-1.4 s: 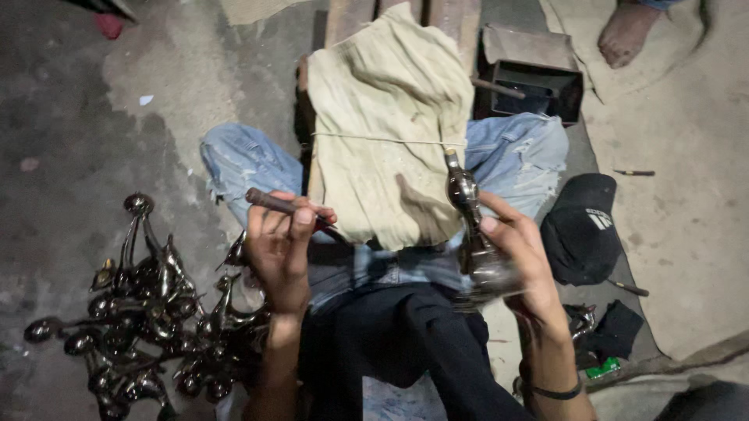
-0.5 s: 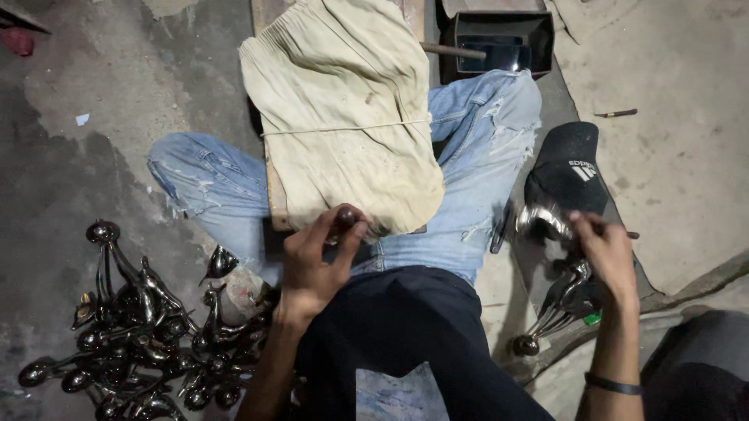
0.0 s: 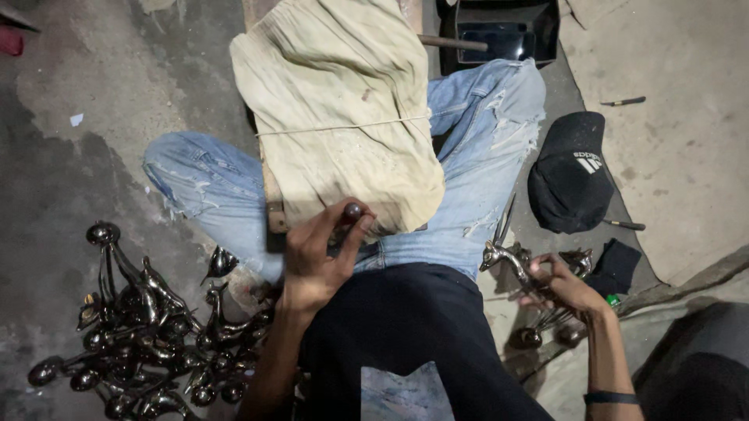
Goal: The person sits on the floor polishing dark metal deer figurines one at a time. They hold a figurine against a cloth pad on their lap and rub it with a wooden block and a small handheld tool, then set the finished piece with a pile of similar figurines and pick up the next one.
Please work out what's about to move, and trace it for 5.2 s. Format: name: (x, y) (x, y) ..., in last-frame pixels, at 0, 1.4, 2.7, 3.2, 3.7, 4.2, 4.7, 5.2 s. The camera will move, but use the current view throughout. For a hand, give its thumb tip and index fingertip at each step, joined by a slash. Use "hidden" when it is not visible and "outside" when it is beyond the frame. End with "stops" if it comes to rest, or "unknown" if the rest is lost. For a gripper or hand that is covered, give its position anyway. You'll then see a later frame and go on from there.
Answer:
dark metal deer figurine: (529, 278) (498, 283) stops
dark metal deer figurine: (575, 267) (551, 237) (366, 185) (379, 179) (384, 170) (376, 159) (379, 150) (377, 149)
small chisel with red band: (350, 216) (354, 235) (341, 196) (334, 183) (335, 138) (313, 142) (198, 233) (198, 228)
thin white string: (345, 126) (345, 126) (295, 126) (304, 123) (312, 84) (316, 137) stops
left hand: (365, 217)/(358, 204) (375, 255)/(356, 224) (382, 196)/(343, 171) (374, 188)/(344, 173) (374, 157)/(345, 139) (371, 161)/(316, 110) (209, 213)/(188, 212) (206, 212)/(186, 204)
right hand: (523, 263)/(521, 260) (568, 227)/(585, 223) (393, 120)/(391, 98) (387, 118)/(393, 100) (398, 54)/(401, 48) (404, 200)/(399, 119) (396, 178)/(398, 112) (393, 174)/(394, 108)

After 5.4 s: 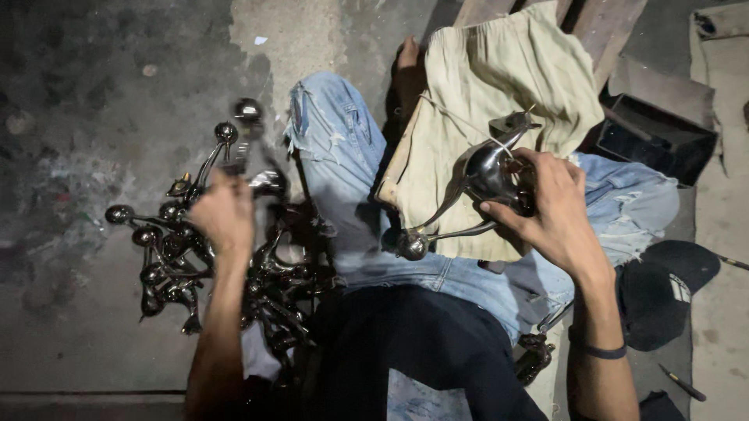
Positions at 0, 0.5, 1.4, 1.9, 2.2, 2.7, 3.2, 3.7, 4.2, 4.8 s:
dark metal deer figurine: (495, 175) (494, 173) (493, 189) (506, 167) (503, 165) (505, 147) stops
dark metal deer figurine: (258, 178) (178, 251) (182, 276) stops
small chisel with red band: (231, 175) (129, 266) (329, 199) (460, 133) (458, 130) (394, 132) (465, 163) (500, 185) (507, 186) (502, 194)
long wooden block: (493, 267) (493, 267) (493, 267) (493, 267) (493, 267) (493, 267) (596, 179) (646, 217) (675, 126) (574, 198)
thin white string: (472, 126) (472, 126) (472, 126) (492, 125) (492, 139) (483, 138) stops
left hand: (254, 166)/(221, 172) (153, 251)/(138, 257) (352, 191)/(350, 167) (464, 190)/(472, 110) (462, 188)/(462, 120) (434, 153)/(412, 132) (475, 182)/(478, 158) (484, 194)/(501, 176) (482, 198)/(505, 178) (479, 196)/(503, 183)
right hand: (483, 212)/(519, 155) (484, 214)/(521, 156) (498, 242)/(516, 142) (541, 198)/(559, 156) (532, 191)/(564, 184) (575, 221)/(583, 217) (571, 215)/(579, 213) (600, 230)/(637, 217) (613, 203)/(659, 149) (594, 251)/(597, 205)

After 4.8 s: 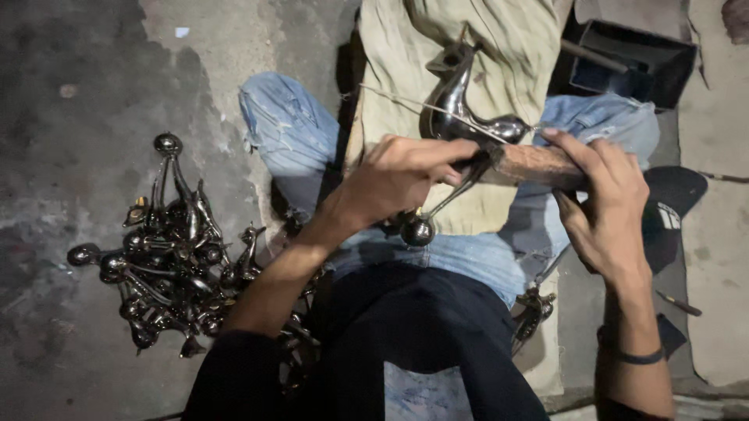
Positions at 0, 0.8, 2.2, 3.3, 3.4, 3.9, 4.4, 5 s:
small chisel with red band: (477, 158) (467, 149) (460, 155) (463, 165) (461, 161) (457, 165) stops
long wooden block: (550, 167) (609, 96) (526, 128) (509, 141) (557, 125) (513, 145) (501, 149) (509, 148)
left hand: (454, 164)/(476, 147) (452, 167)/(462, 142) (448, 174)/(454, 155) (451, 181)/(459, 156) (450, 178)/(459, 155) (448, 181)/(448, 174) (446, 183)/(453, 166) (442, 187)/(450, 173)
right hand: (581, 197)/(578, 150) (589, 155)/(606, 100) (562, 164)/(561, 95) (551, 176)/(553, 120) (563, 165)/(579, 110) (550, 177)/(545, 119) (539, 180)/(551, 114) (551, 185)/(556, 131)

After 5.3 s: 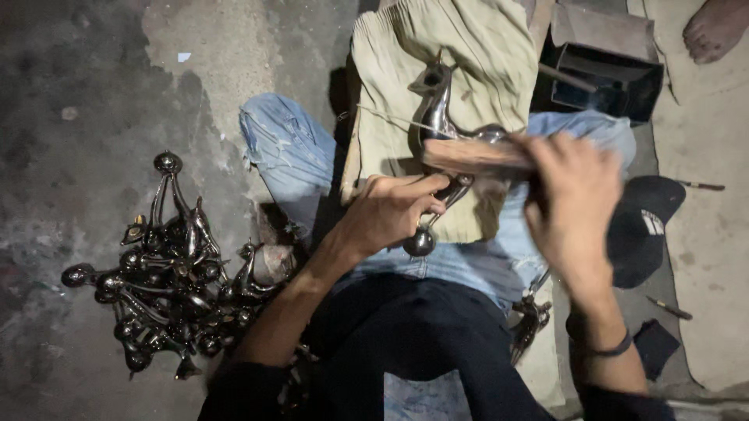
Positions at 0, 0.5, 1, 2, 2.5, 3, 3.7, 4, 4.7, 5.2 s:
small chisel with red band: (452, 188) (425, 155) (497, 179) (506, 184) (503, 183) (502, 181) (499, 182) (495, 186) stops
long wooden block: (489, 159) (584, 169) (591, 185) (558, 201) (622, 190) (646, 189) (552, 180) (589, 181) (543, 181) (594, 181)
left hand: (436, 199)/(446, 183) (443, 180)/(447, 165) (481, 186)/(509, 164) (476, 194)/(510, 173) (478, 194)/(510, 171) (476, 191)/(507, 170) (476, 195)/(502, 173) (473, 197)/(501, 175) (470, 198)/(501, 177) (468, 197)/(495, 177)
right hand: (527, 185)/(536, 124) (565, 196)/(582, 167) (555, 197)/(579, 181) (559, 231)/(575, 198) (571, 216)/(583, 188) (565, 216)/(593, 180) (554, 207)/(569, 166) (559, 204)/(579, 168) stops

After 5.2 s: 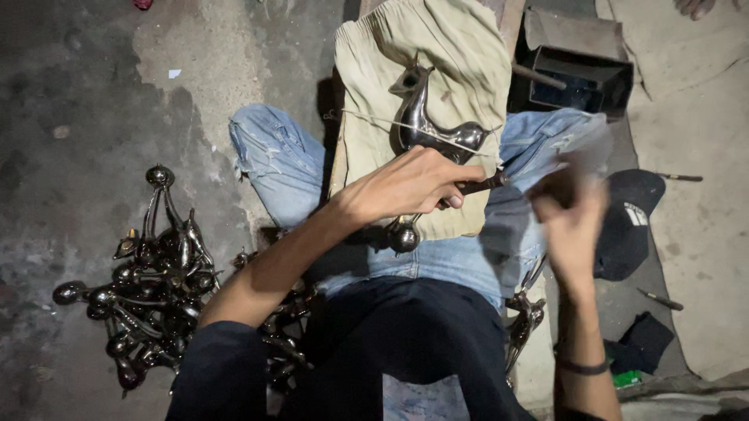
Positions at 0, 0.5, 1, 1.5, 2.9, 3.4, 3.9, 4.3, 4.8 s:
dark metal deer figurine: (432, 134) (432, 134) (432, 134) (432, 134) (432, 134) (432, 134) (432, 134) (434, 120) (442, 157)
small chisel with red band: (480, 186) (478, 182) (477, 179) (474, 172) (461, 175) (358, 148) (373, 230) (384, 240) (385, 254)
long wooden block: (576, 175) (608, 142) (592, 157) (540, 160) (621, 144) (547, 154) (456, 256) stops
left hand: (456, 196)/(480, 176) (459, 194)/(483, 171) (460, 193)/(480, 168) (455, 185)/(475, 162) (436, 188)/(461, 167) (380, 167)/(377, 152) (384, 243)/(382, 232) (395, 254)/(395, 234) (395, 268)/(396, 249)
right hand: (546, 202)/(560, 163) (545, 187)/(559, 149) (548, 189)/(567, 144) (554, 185)/(561, 141) (542, 185)/(571, 144) (529, 187)/(566, 150) (422, 95)/(432, 55) (411, 56)/(432, 7) (488, 115)/(505, 57)

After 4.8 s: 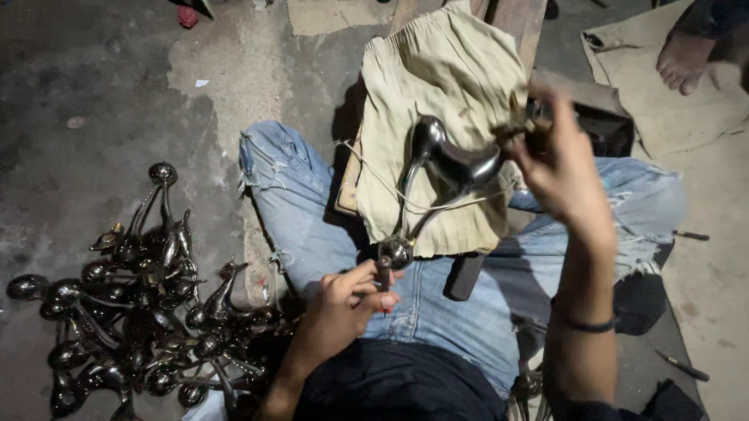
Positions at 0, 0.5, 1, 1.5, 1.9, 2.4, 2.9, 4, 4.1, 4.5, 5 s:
small chisel with red band: (385, 278) (389, 274) (345, 168) (454, 172) (479, 167) (480, 174) (471, 168) (466, 177) (462, 183) (465, 180) (464, 187)
long wooden block: (465, 276) (465, 276) (465, 276) (565, 177) (623, 198) (632, 125) (574, 120) (558, 129) (622, 119) (546, 143) (516, 142)
thin white string: (421, 209) (421, 197) (396, 146) stops
left hand: (394, 295)/(397, 274) (402, 298)/(404, 285) (366, 185)/(362, 171) (454, 193)/(464, 179) (462, 187)/(481, 166) (457, 186)/(482, 165) (449, 184)/(467, 165) (448, 190)/(465, 168) (447, 191)/(462, 166) (446, 191)/(465, 169) (449, 199)/(463, 171)
right hand: (502, 137)/(522, 82) (483, 209)/(505, 166) (511, 235)/(516, 221) (559, 229)/(566, 216) (584, 231)/(641, 200) (565, 185)/(599, 133) (564, 181)/(554, 119) (565, 181)/(562, 131) (556, 175)/(567, 127) (556, 189)/(567, 123) (548, 185)/(556, 108)

